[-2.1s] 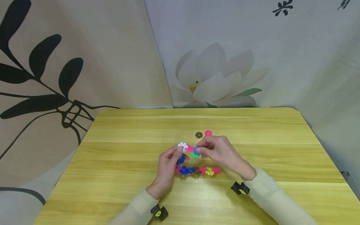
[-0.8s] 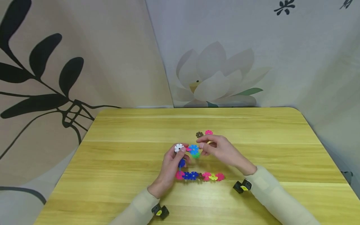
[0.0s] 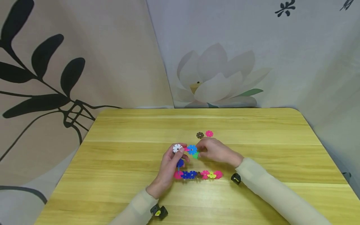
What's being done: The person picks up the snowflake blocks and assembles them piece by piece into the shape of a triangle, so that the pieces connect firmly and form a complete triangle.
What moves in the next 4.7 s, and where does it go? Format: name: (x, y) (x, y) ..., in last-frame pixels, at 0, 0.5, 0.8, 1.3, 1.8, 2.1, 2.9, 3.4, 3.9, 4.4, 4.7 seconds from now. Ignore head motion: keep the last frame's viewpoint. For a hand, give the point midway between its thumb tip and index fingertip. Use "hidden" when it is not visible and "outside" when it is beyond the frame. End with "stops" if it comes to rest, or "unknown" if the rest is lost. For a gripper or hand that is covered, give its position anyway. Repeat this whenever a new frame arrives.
multicolored snowflake block chain: (187, 174) (188, 174) (188, 174) (190, 174) (191, 174) (192, 173) (194, 174) (195, 174) (192, 171) stops
green snowflake block: (196, 156) (198, 155) (202, 155) (207, 152) (210, 152) (210, 151) (209, 151) (206, 152) (203, 149) stops
left hand: (182, 147) (183, 148) (184, 148) (186, 147) (187, 147) (187, 148) (189, 149) (191, 150) (187, 147) (187, 150) (187, 151)
right hand: (193, 153) (195, 155) (199, 154) (204, 152) (207, 153) (207, 153) (204, 153) (204, 154) (205, 146) (201, 134) (198, 133)

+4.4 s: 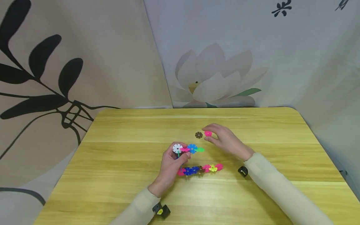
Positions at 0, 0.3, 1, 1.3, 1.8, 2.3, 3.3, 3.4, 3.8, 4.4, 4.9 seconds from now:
brown snowflake block: (199, 135) (199, 135) (198, 134) (199, 136) (202, 135) (205, 140) (211, 146) (210, 147) (210, 150) stops
right hand: (200, 134) (197, 133) (194, 133) (194, 136) (200, 136) (202, 139) (208, 146) (208, 147) (207, 150) (205, 151) (204, 151)

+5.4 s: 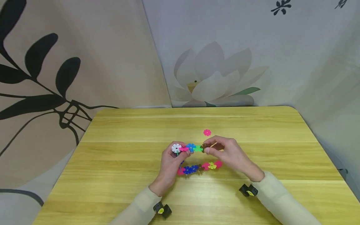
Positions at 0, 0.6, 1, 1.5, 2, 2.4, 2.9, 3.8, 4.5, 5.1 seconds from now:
pink snowflake block: (207, 133) (207, 133) (207, 133) (207, 133) (207, 133) (211, 133) (216, 133) (216, 140) (215, 145) (213, 147)
right hand: (201, 148) (207, 134) (206, 132) (204, 130) (203, 132) (207, 133) (212, 133) (213, 142) (211, 148) (210, 149)

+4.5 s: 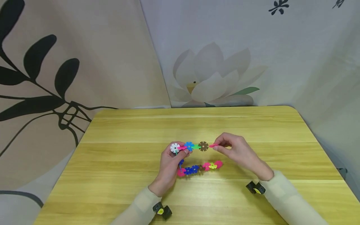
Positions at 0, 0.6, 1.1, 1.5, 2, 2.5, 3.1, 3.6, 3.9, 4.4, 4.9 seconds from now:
green snowflake block: (196, 147) (196, 147) (195, 148) (195, 148) (195, 148) (196, 148) (196, 146) (196, 146) (194, 146) (192, 144) (188, 141)
brown snowflake block: (203, 146) (203, 146) (202, 146) (202, 146) (201, 147) (203, 147) (203, 143) (202, 144) (201, 143) (198, 142) (194, 138)
pink snowflake block: (213, 146) (212, 147) (211, 147) (210, 147) (209, 147) (209, 148) (210, 143) (209, 143) (208, 143) (206, 141) (201, 135)
right hand: (210, 148) (209, 149) (207, 149) (208, 149) (207, 150) (208, 150) (208, 145) (214, 152) (215, 158) (214, 162) (212, 153)

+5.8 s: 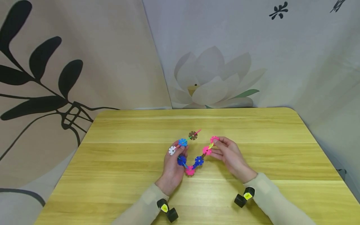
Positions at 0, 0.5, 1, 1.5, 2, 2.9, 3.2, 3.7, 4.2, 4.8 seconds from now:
multicolored snowflake block chain: (196, 164) (201, 165) (204, 166) (203, 168) (202, 169) (203, 170) stops
green snowflake block: (188, 139) (193, 143) (191, 147) (190, 149) (185, 152) (188, 155) stops
brown snowflake block: (193, 136) (198, 139) (195, 142) (193, 144) (189, 146) (191, 150) stops
pink snowflake block: (199, 131) (204, 135) (201, 137) (198, 138) (192, 140) (196, 143) (197, 144) stops
left hand: (179, 144) (175, 144) (182, 146) (183, 148) (184, 151) (187, 151) (188, 152) stops
right hand: (211, 141) (212, 139) (210, 138) (208, 139) (205, 140) (201, 140) (202, 140) (201, 140) (198, 141) (197, 142)

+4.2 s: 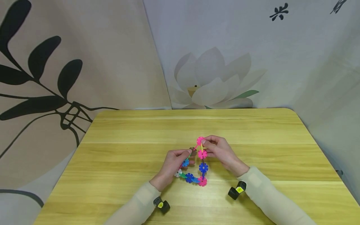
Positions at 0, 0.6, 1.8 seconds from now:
multicolored snowflake block chain: (203, 172) (203, 173) (203, 158)
green snowflake block: (188, 157) (188, 158) (187, 149)
brown snowflake block: (192, 151) (191, 152) (188, 144)
pink snowflake block: (196, 146) (195, 147) (189, 138)
left hand: (190, 152) (190, 151) (185, 142)
right hand: (198, 142) (197, 143) (202, 153)

